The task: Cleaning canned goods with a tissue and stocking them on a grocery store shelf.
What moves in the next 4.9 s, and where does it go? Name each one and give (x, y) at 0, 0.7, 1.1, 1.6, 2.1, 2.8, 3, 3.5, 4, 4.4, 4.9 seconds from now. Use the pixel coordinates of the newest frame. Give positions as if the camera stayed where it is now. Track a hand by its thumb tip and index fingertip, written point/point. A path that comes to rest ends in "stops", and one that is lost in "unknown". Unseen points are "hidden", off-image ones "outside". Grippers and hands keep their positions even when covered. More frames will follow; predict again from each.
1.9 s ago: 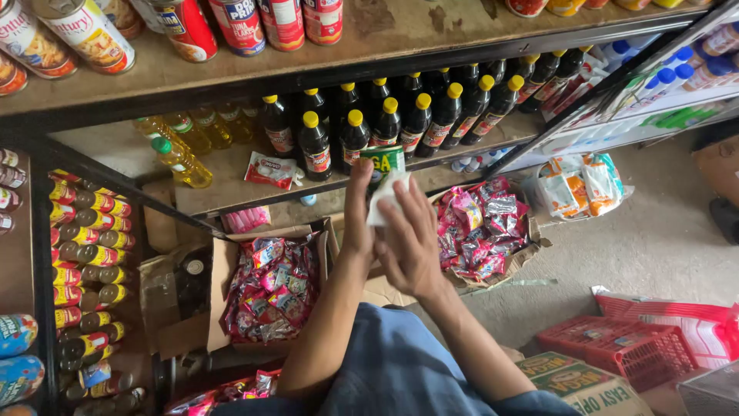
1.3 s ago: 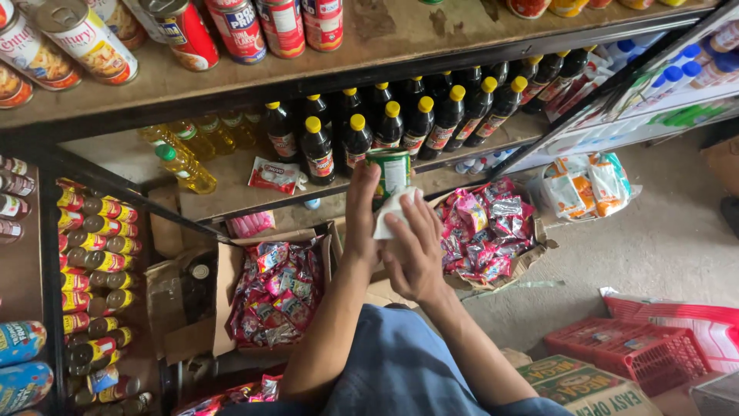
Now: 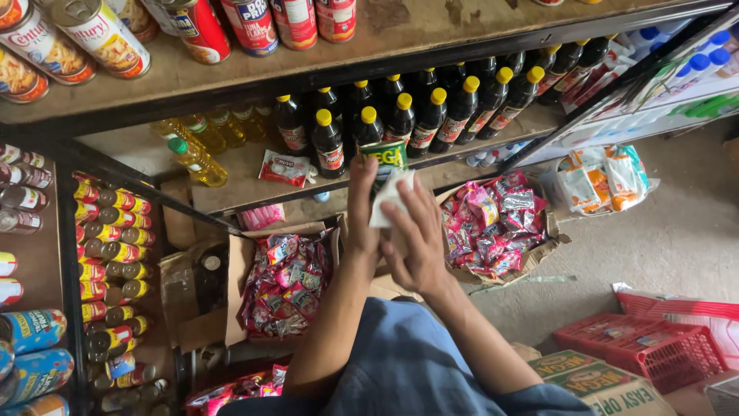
green Mega sardine can: (386, 171) (396, 176) (390, 170) (373, 180) (388, 183) (396, 189) (401, 187) (409, 185) (389, 180) (393, 178) (395, 179)
white tissue: (390, 199) (399, 181) (397, 203) (399, 224) (414, 199) (416, 194) (422, 200) (404, 213) (398, 214) (400, 203) (401, 205)
left hand: (376, 150)/(368, 148) (377, 152)/(418, 155) (372, 160)/(383, 152) (365, 163)/(387, 160) (408, 185)/(390, 152) (432, 189)/(416, 163) (435, 189)/(418, 159) (434, 188)/(428, 162) (416, 185)/(404, 154) (425, 190)/(410, 157) (426, 189)/(412, 156)
right hand: (385, 248)/(384, 204) (391, 229)/(392, 184) (388, 246)/(385, 207) (398, 237)/(396, 225) (425, 201)/(410, 194) (423, 207)/(408, 193) (430, 212)/(418, 192) (419, 220)/(395, 210) (416, 224)/(389, 214) (418, 215)/(397, 198) (411, 213)/(395, 199)

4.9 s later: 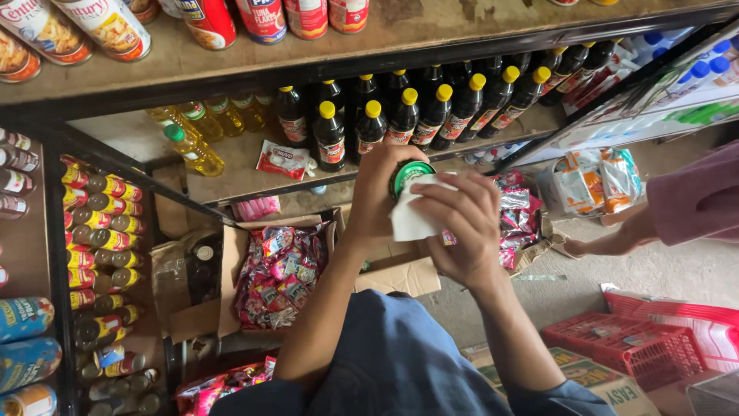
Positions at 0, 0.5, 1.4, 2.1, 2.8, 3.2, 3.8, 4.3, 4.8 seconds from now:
white tissue: (417, 209) (417, 221) (416, 187) (430, 211) (430, 208) (437, 208) (436, 189) (434, 204) (444, 203)
left hand: (441, 193)/(429, 159) (446, 197)/(433, 161) (441, 194)/(429, 157) (437, 177)/(429, 153) (441, 187)/(429, 160) (438, 183)/(425, 156) (449, 189)/(433, 157) (445, 182)/(433, 157) (448, 188)/(432, 155)
right hand: (427, 217)/(411, 203) (420, 233)/(409, 214) (407, 225)/(420, 180) (429, 222)/(418, 208) (441, 218)/(423, 204) (431, 223)/(421, 211) (436, 207)/(432, 181) (430, 209)/(426, 199) (436, 207)/(435, 208)

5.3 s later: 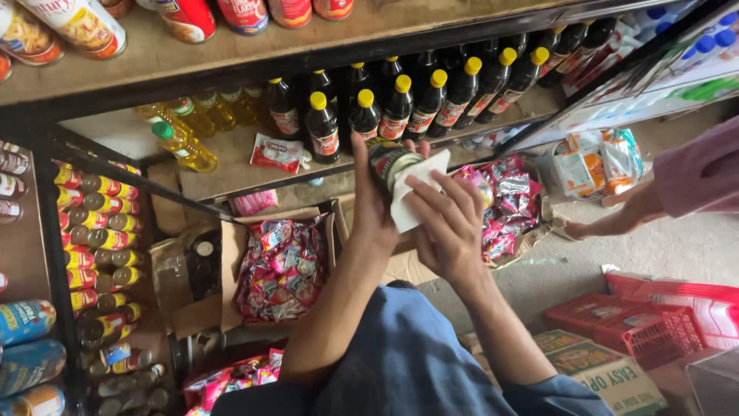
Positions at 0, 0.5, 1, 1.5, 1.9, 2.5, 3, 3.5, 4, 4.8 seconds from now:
green Mega sardine can: (396, 171) (393, 168) (383, 163) (386, 167) (386, 168) (371, 166) (380, 169) stops
white tissue: (416, 191) (415, 166) (403, 176) (414, 163) (411, 155) (393, 172) (406, 155) (406, 156) (391, 165) (406, 163)
left hand: (357, 137)/(414, 144) (370, 132)/(425, 140) (359, 134)/(409, 142) (366, 133)/(408, 141) (368, 127)/(417, 144) (360, 139)/(407, 145) (362, 129)/(412, 134) stops
right hand: (415, 214)/(405, 196) (405, 222)/(407, 174) (391, 236)/(388, 192) (399, 221)/(400, 176) (393, 219)/(398, 172) (381, 245)/(385, 198) (391, 232)/(397, 182) (398, 238)/(397, 181) (388, 250)/(383, 192) (399, 226)/(401, 189)

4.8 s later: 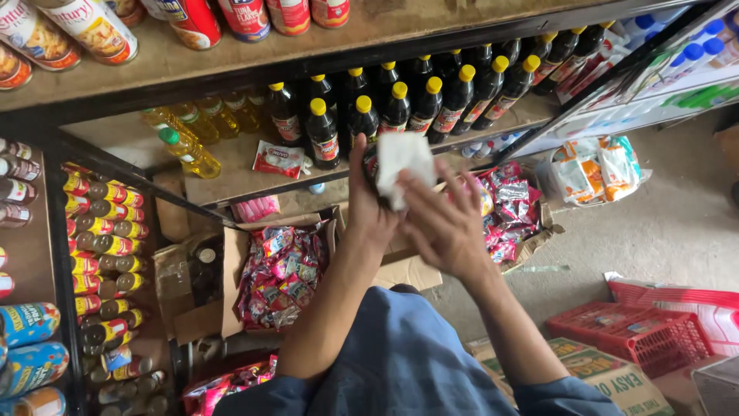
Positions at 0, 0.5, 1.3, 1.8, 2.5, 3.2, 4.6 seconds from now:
green Mega sardine can: (379, 169) (409, 158) outside outside hidden hidden hidden
white tissue: (404, 165) (444, 173) outside outside (475, 66) (423, 235) (397, 254)
left hand: (362, 131)/(404, 139) (389, 121)/(420, 135) outside outside (465, 88)/(453, 57) (404, 242)/(401, 235) (379, 253)/(367, 244)
right hand: (398, 228)/(399, 191) (449, 186)/(438, 180) outside (466, 9)/outside (479, 77)/(477, 61) (425, 236)/(429, 230) (398, 255)/(399, 252)

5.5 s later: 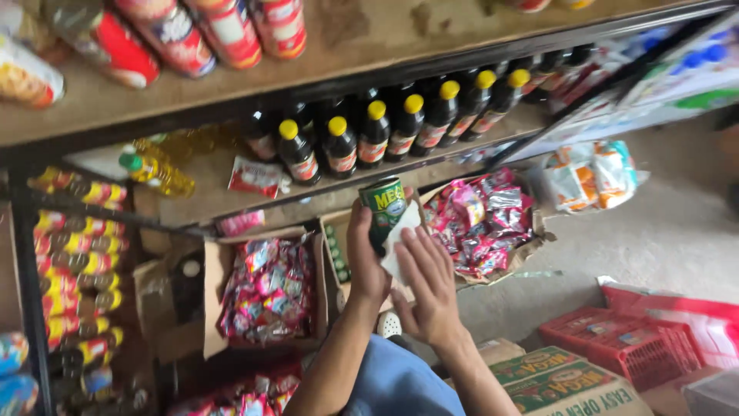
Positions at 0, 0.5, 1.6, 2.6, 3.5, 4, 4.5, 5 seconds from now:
white tissue: (402, 240) (447, 238) (640, 228) (627, 298) (630, 327) (609, 331) (600, 321) (599, 322)
green Mega sardine can: (386, 210) (428, 200) (595, 228) (608, 275) (608, 299) (599, 300) (595, 285) (608, 285)
left hand: (369, 212)/(390, 194) (422, 190)/(427, 177) (605, 201)/(613, 215) (606, 248)/(619, 252) (611, 277)/(640, 286) (600, 275)/(614, 267) (582, 265)/(597, 264) (608, 269)/(612, 262)
right hand: (396, 289)/(397, 248) (410, 311)/(438, 247) (576, 291)/(605, 235) (553, 329)/(597, 293) (560, 353)/(606, 319) (544, 356)/(586, 328) (539, 349)/(574, 315) (541, 344)/(578, 316)

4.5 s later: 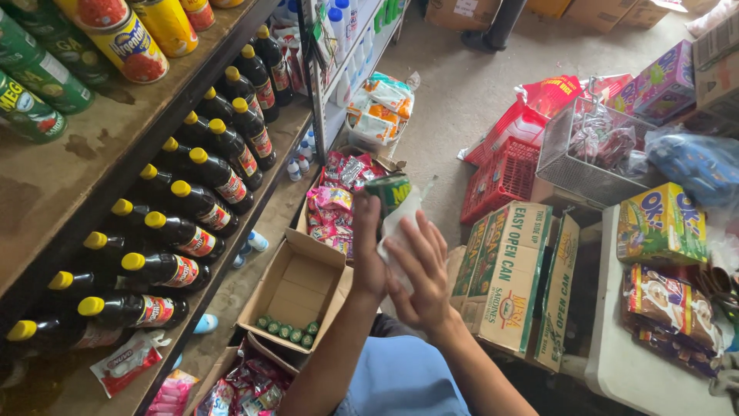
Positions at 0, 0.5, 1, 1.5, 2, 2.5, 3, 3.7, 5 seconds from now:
white tissue: (401, 231) (403, 231) (409, 230) (412, 231) (414, 234) (415, 230) (423, 213) (422, 203) (287, 235)
green Mega sardine can: (390, 205) (391, 200) (398, 200) (401, 202) (405, 206) (405, 203) (413, 200) (407, 214) (285, 242)
left hand: (369, 202)/(380, 190) (377, 194)/(382, 183) (380, 198)/(389, 185) (375, 198)/(391, 188) (379, 202)/(391, 190) (380, 198)/(392, 184) (395, 190)/(406, 182) (398, 206)/(415, 196) (261, 234)/(273, 229)
right hand: (390, 287)/(386, 243) (391, 281)/(391, 240) (400, 291)/(396, 251) (403, 288)/(397, 247) (407, 286)/(401, 248) (407, 283)/(401, 245) (410, 269)/(409, 225) (409, 259)/(406, 214) (311, 295)/(281, 254)

